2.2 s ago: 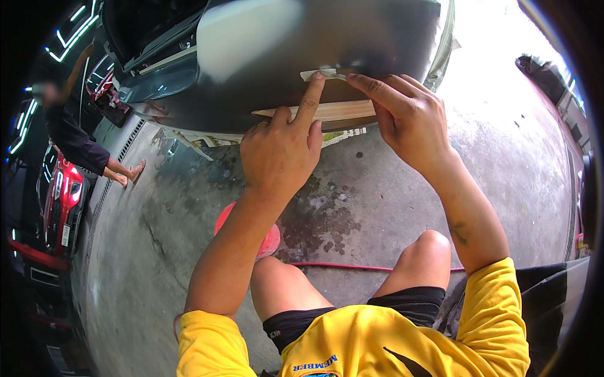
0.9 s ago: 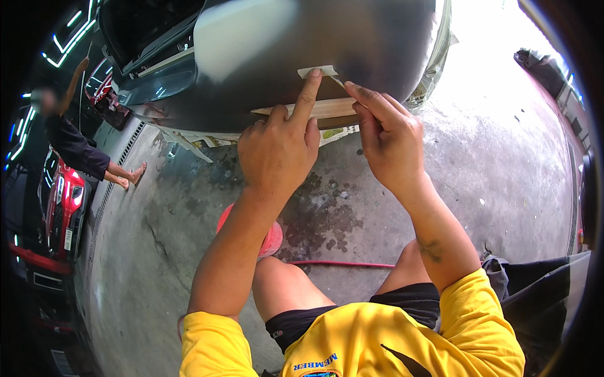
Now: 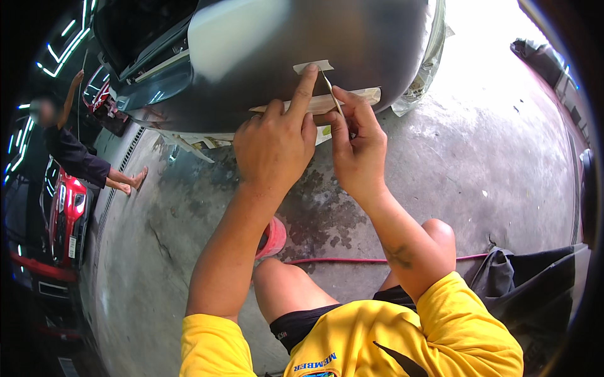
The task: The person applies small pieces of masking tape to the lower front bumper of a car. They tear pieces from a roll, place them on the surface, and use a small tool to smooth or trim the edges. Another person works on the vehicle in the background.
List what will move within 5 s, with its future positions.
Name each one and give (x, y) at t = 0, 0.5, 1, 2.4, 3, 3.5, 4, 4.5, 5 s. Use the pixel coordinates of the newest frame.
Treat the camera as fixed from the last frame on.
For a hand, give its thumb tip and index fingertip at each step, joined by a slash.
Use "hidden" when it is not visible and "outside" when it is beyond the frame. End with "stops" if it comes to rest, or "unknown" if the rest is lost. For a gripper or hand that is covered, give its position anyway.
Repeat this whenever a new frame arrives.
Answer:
slim metal craft knife: (336, 102) (328, 101) (321, 103) (321, 108) (317, 104) (312, 103) stops
left hand: (306, 119)/(314, 67) (308, 136)/(322, 90) (297, 135)/(321, 93) (280, 147)/(298, 99) (292, 135)/(303, 80) stops
right hand: (335, 116)/(334, 91) (324, 117)/(328, 95) (309, 116)/(319, 94) (314, 125)/(322, 106) (316, 118)/(319, 93) (311, 118)/(316, 93) (311, 117)/(316, 91) (309, 117)/(314, 91) (305, 118)/(312, 91)

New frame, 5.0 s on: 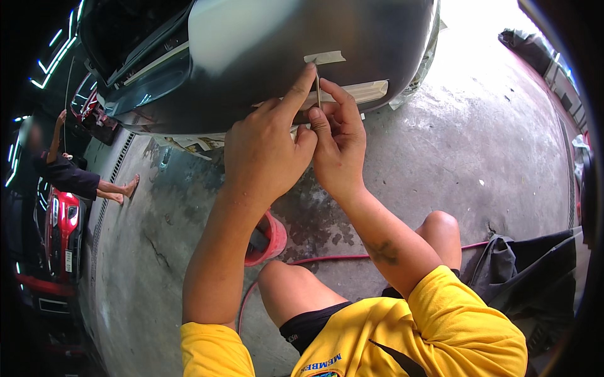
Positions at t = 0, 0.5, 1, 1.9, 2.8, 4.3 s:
slim metal craft knife: (318, 96) (320, 97) (326, 96) (337, 98) (348, 93) (346, 72)
left hand: (301, 129)/(310, 70) (305, 131)/(309, 72) (311, 134)/(313, 69) (316, 142)/(311, 74) (325, 143)/(317, 72) (343, 142)/(320, 76)
right hand: (312, 112)/(319, 84) (315, 115)/(320, 87) (327, 115)/(328, 88) (338, 111)/(336, 84) (359, 111)/(344, 80) (382, 99)/(356, 70)

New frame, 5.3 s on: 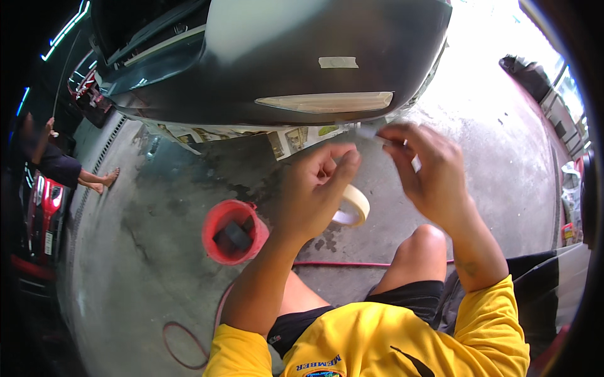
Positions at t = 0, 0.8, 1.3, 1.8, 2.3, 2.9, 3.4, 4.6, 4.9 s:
slim metal craft knife: (377, 138) hidden hidden hidden hidden hidden hidden (390, 57) (404, 55)
roll of masking tape: (348, 205) (345, 236) stops
left hand: (354, 163)/(349, 151) (349, 218)/(348, 218) (343, 216)/(342, 212) (343, 215)/(340, 211) (343, 216)/(339, 209) (344, 216)/(338, 206) stops

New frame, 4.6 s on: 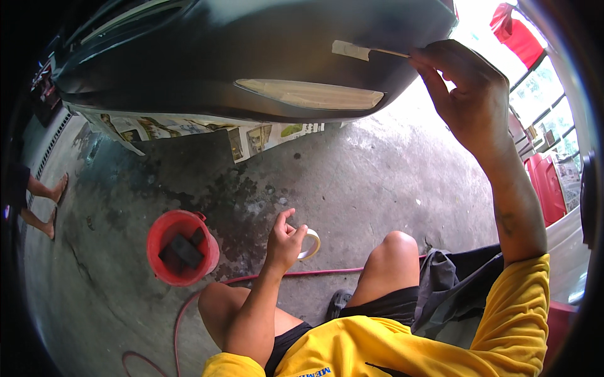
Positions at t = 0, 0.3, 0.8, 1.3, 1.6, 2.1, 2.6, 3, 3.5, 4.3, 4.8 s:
slim metal craft knife: (400, 55) (420, 56) (380, 87) (305, 94) (301, 87) (301, 84) (293, 79) (293, 85) (322, 168) (327, 217) (330, 217)
roll of masking tape: (304, 243) (303, 245) (307, 248) (304, 249) (304, 249) (303, 250) (301, 249) (302, 249) (299, 246) (316, 90) (316, 89)
left hand: (305, 227)/(294, 212) (304, 226)/(293, 213) (309, 225)/(302, 218) (306, 227)/(302, 221) (304, 227)/(300, 221) (304, 228)/(299, 221) (302, 228)/(298, 221) (302, 227)/(298, 220) (297, 221)/(297, 221) (317, 49)/(303, 46) (312, 51)/(303, 51)
right hand: (423, 61)/(418, 52) (428, 67)/(429, 55) (386, 112)/(386, 104) (296, 94)/(305, 84) (297, 80)/(305, 74) (299, 76)/(306, 69) (296, 70)/(302, 62) (294, 75)/(300, 68) (330, 154)/(335, 133) (324, 215)/(323, 210) (326, 216)/(325, 211)

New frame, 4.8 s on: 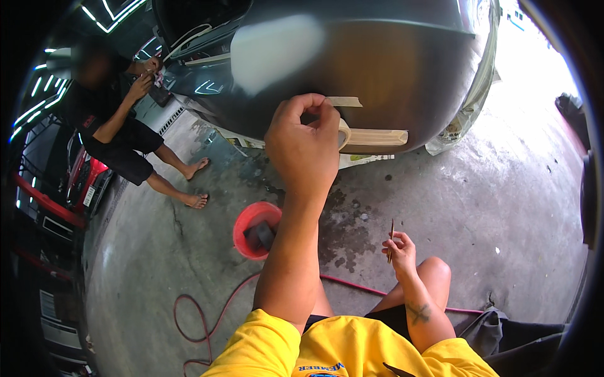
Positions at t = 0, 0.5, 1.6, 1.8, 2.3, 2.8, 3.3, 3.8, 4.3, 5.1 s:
slim metal craft knife: (391, 241) (392, 245) (389, 246) (389, 246) (381, 246) (405, 243) (403, 122) (398, 128) (397, 128) (398, 122)
roll of masking tape: (332, 134) (333, 135) (342, 143) (346, 144) (343, 137) (321, 212) (345, 288) (343, 286) (345, 288) (347, 291)
short strip of masking tape: (343, 101) (345, 102) (350, 102) (351, 102) (334, 87) hidden hidden hidden hidden hidden
left hand: (325, 103)/(321, 103) (330, 109)/(325, 106) (342, 115)/(335, 117) (341, 108)/(335, 113) (318, 94)/(312, 96) (311, 175)/(302, 149) (349, 268)/(350, 263) (352, 267)/(352, 263) (353, 268)/(354, 263) (357, 272)/(359, 266)
right hand: (387, 239)/(389, 235) (389, 243)/(390, 238) (386, 245)/(387, 240) (385, 245)/(387, 239) (378, 245)/(379, 241) (393, 236)/(394, 242) (365, 112)/(372, 123) (365, 107)/(371, 115) (366, 106)/(372, 115) (362, 106)/(373, 111)

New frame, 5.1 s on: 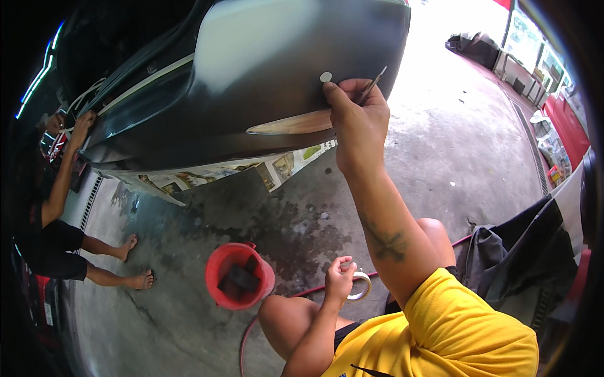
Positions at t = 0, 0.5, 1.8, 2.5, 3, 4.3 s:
slim metal craft knife: (367, 90) (368, 89) (357, 255) (355, 223) (359, 209) (370, 238)
roll of masking tape: (356, 286) (354, 286) (348, 281) (328, 301) (170, 359) (163, 218)
left hand: (354, 264)/(351, 258) (353, 265)/(349, 258) (333, 260)/(336, 265) (305, 278)/(303, 277) (157, 368)/(134, 365) (155, 216)/(161, 215)
right hand: (329, 85)/(338, 88) (329, 85)/(341, 86) (353, 264)/(343, 253) (347, 227)/(346, 228) (350, 210)/(350, 212) (358, 240)/(369, 233)

